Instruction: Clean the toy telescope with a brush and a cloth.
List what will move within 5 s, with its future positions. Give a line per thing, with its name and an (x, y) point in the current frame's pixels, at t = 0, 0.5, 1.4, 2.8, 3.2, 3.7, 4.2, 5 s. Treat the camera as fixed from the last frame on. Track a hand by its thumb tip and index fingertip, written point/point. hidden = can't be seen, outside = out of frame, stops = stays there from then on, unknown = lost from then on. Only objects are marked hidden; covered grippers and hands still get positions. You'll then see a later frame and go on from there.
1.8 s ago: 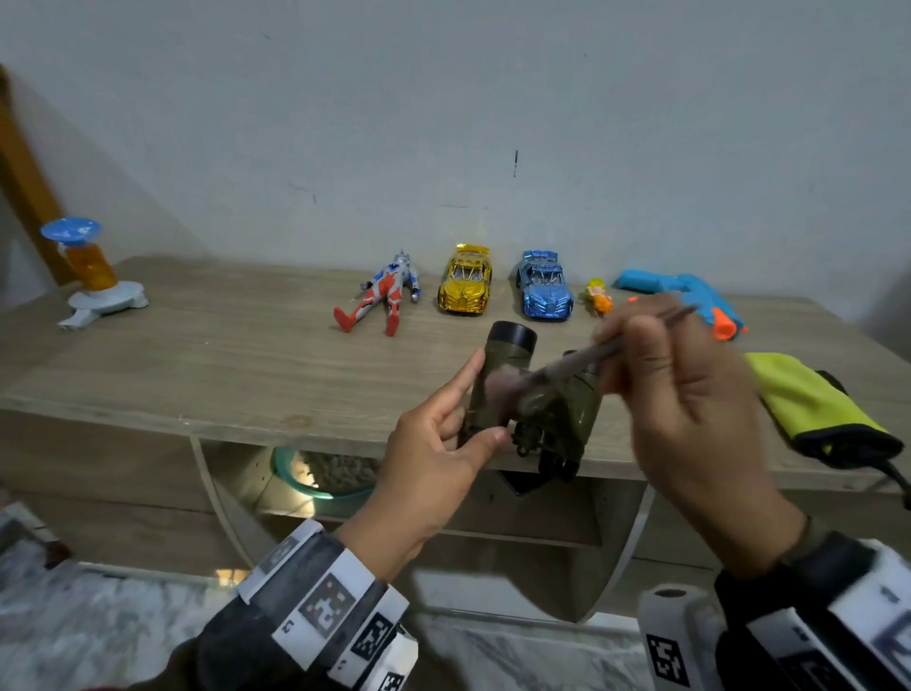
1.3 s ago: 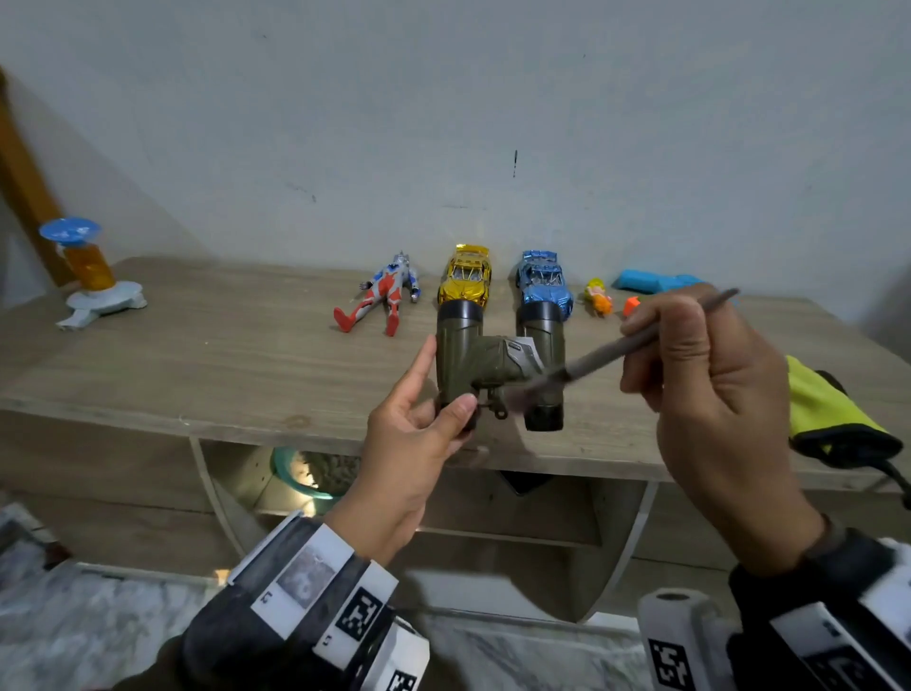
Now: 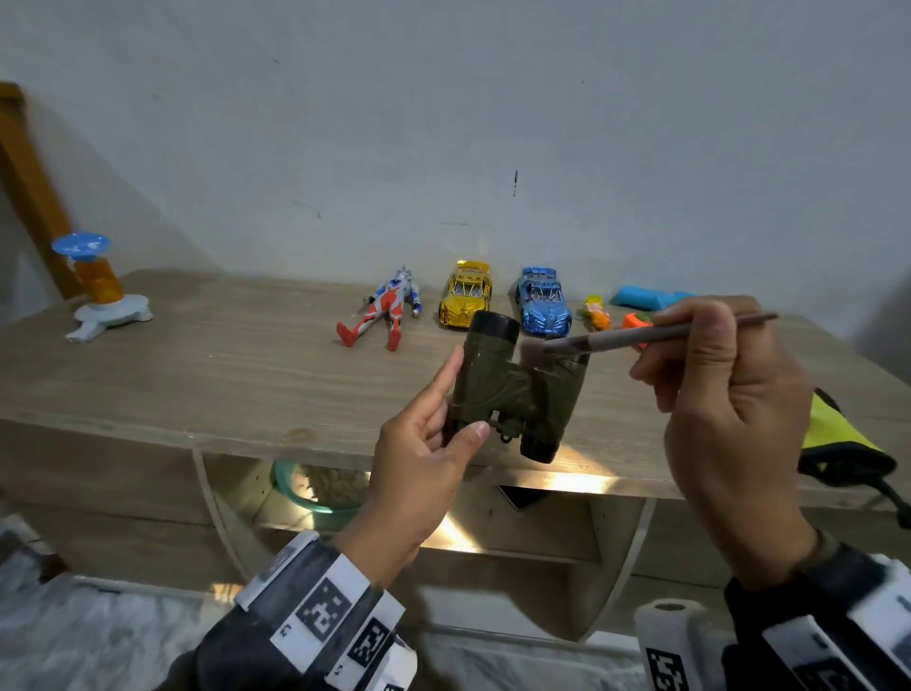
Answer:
olive green toy binoculars: (515, 390) (516, 397) (519, 394) (586, 371) (596, 372) (569, 371) (424, 342) (348, 312)
gray makeup brush: (641, 336) (602, 351) (613, 340) (734, 420) (708, 408) stops
yellow cloth with black trim: (843, 439) (843, 439) (843, 439) (843, 439) (845, 376) (777, 269) (380, 270) (17, 341)
left hand: (484, 432)/(465, 345) (487, 438)/(463, 355) (480, 435)/(456, 363) (556, 409)/(532, 362) (569, 411)/(545, 362) (538, 412)/(512, 360) (398, 378)/(370, 324) (302, 339)/(296, 299)
right hand: (714, 310)/(662, 323) (672, 321)/(617, 338) (716, 297)/(650, 313) (747, 429)/(751, 415) (766, 411)/(784, 388) (703, 316)/(707, 276) (477, 312)/(456, 271) (373, 387)/(347, 378)

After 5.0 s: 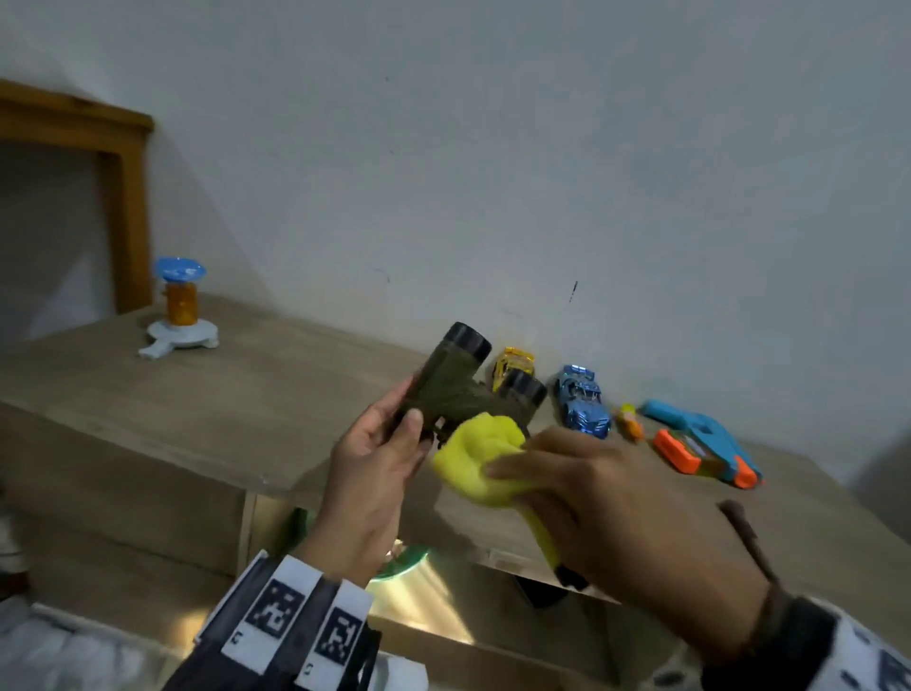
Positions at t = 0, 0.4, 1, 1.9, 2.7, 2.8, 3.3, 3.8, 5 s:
olive green toy binoculars: (467, 398) (490, 427) (481, 424) (541, 443) (535, 433) (538, 438) (533, 423) (559, 442) (663, 473)
yellow cloth with black trim: (488, 466) (571, 383) (595, 398) (650, 435) (622, 423) (642, 399) (640, 462) (667, 439) (890, 548)
left hand: (423, 415)/(419, 375) (437, 431)/(441, 390) (428, 407)/(435, 385) (504, 451)/(495, 393) (497, 465)/(498, 423) (499, 467)/(502, 427) (480, 433)/(487, 408) (544, 483)/(535, 415) (624, 486)/(631, 489)
right hand: (518, 484)/(486, 468) (554, 389)/(531, 355) (566, 425)/(539, 396) (594, 425)/(599, 366) (596, 431)/(585, 403) (611, 406)/(603, 375) (610, 452)/(601, 398) (632, 429)/(635, 378) (854, 531)/(843, 494)

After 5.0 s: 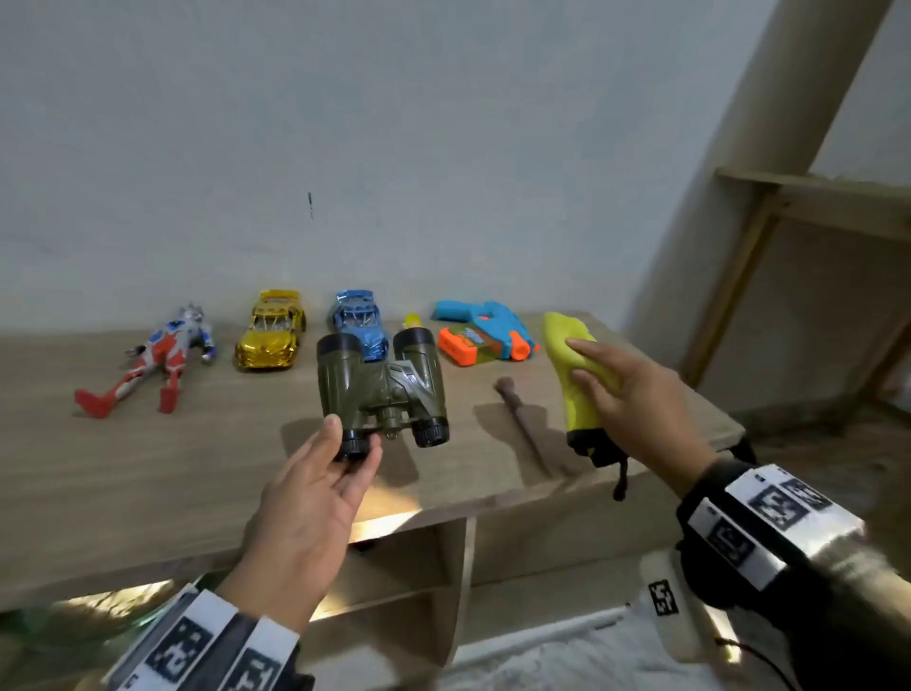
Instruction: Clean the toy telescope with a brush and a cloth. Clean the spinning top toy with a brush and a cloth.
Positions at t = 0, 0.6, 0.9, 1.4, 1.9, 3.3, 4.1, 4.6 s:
olive green toy binoculars: (383, 388) (408, 392) (401, 394) (348, 390) (187, 380) (35, 354) stops
gray makeup brush: (522, 423) (522, 423) (522, 423) (491, 434) (379, 355) (111, 264) outside outside
yellow cloth with black trim: (584, 385) (568, 408) (567, 405) (578, 404) stops
left hand: (339, 420)/(350, 419) (363, 423)/(371, 423) (361, 426)/(360, 420) (298, 427)/(310, 421) (127, 439)/(152, 405) outside outside outside
right hand: (574, 376)/(564, 343) (570, 395)/(560, 379) (565, 399)/(564, 383) (508, 441)/(496, 423) (402, 322)/(390, 336) (131, 233)/(114, 242) outside outside

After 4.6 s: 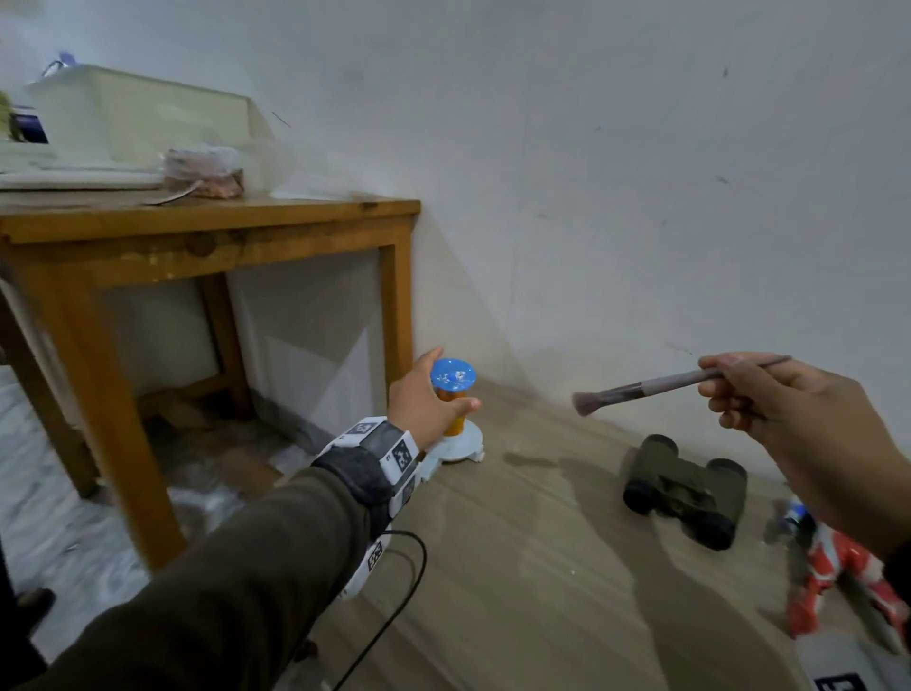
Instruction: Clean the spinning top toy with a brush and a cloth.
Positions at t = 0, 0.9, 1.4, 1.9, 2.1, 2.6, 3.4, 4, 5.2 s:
gray makeup brush: (675, 382) outside hidden hidden hidden hidden hidden hidden hidden
blue, orange and white spinning top toy: (454, 410) (573, 422) outside outside outside hidden hidden hidden outside
left hand: (480, 398)/(440, 346) (628, 432)/(575, 349) unknown
right hand: (723, 356)/(698, 365) outside unknown

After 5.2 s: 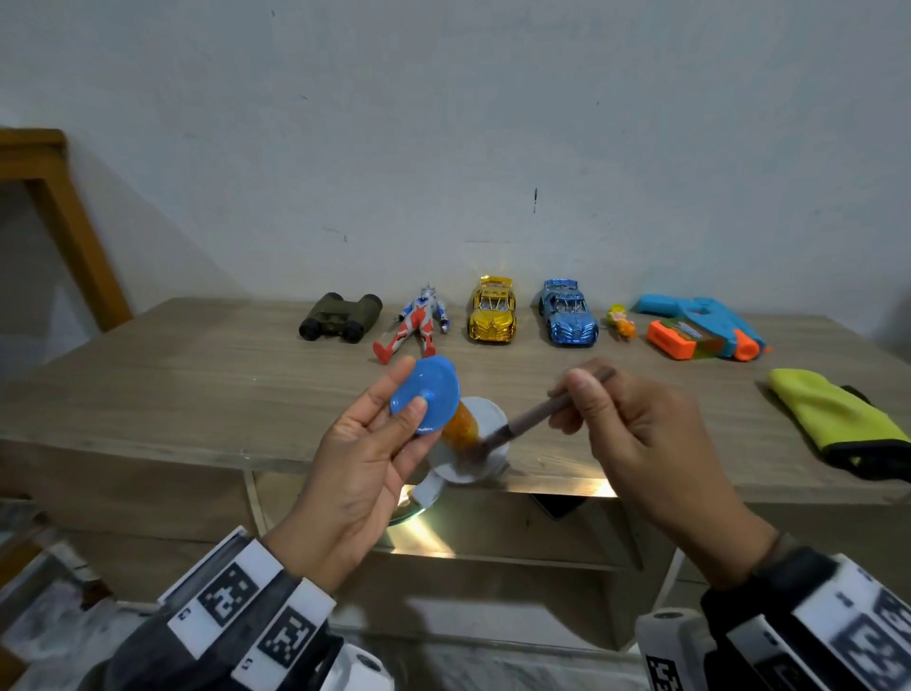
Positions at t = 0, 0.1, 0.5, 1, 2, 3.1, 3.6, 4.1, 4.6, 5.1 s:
gray makeup brush: (538, 415) (538, 436) (534, 432) (579, 404) (744, 333) (739, 419) stops
yellow cloth with black trim: (843, 420) (843, 420) (843, 420) (843, 420) hidden (817, 410) (662, 347) (480, 374) (481, 315) (431, 419)
blue, orange and white spinning top toy: (450, 422) (449, 426) (455, 424) (463, 423) (505, 422) (640, 427) (586, 436) (465, 425) (419, 391) (398, 410)
left hand: (420, 401)/(415, 355) (419, 397)/(412, 352) (429, 393)/(421, 344) (448, 402)/(442, 346) (496, 413)/(491, 348) (631, 447)/(605, 368) (581, 420)/(569, 366) (446, 407)/(445, 346) (395, 409)/(399, 379) (369, 377)/(378, 337)
right hand: (571, 373)/(547, 400) (564, 385)/(542, 413) (575, 375)/(547, 403) (626, 340)/(597, 374) (830, 310)/(775, 329) (804, 414)/(815, 388) (645, 371)/(620, 326) (521, 391)/(491, 362) (515, 333)/(493, 303) (466, 437)/(441, 413)

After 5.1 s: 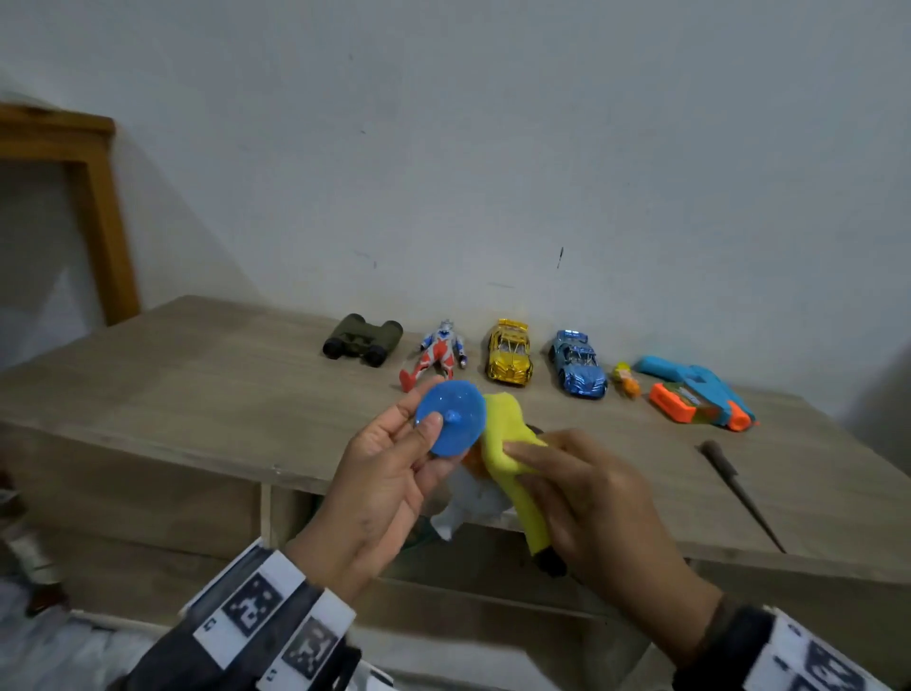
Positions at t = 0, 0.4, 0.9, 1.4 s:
yellow cloth with black trim: (512, 463) (480, 478) (510, 467) (794, 461)
blue, orange and white spinning top toy: (461, 447) (442, 416) (453, 421) (559, 466)
left hand: (440, 414)/(446, 376) (417, 386)/(432, 369) (431, 389)/(448, 368) (533, 414)/(548, 389)
right hand: (524, 480)/(500, 454) (496, 518)/(465, 502) (525, 494)/(501, 469) (797, 464)/(782, 442)

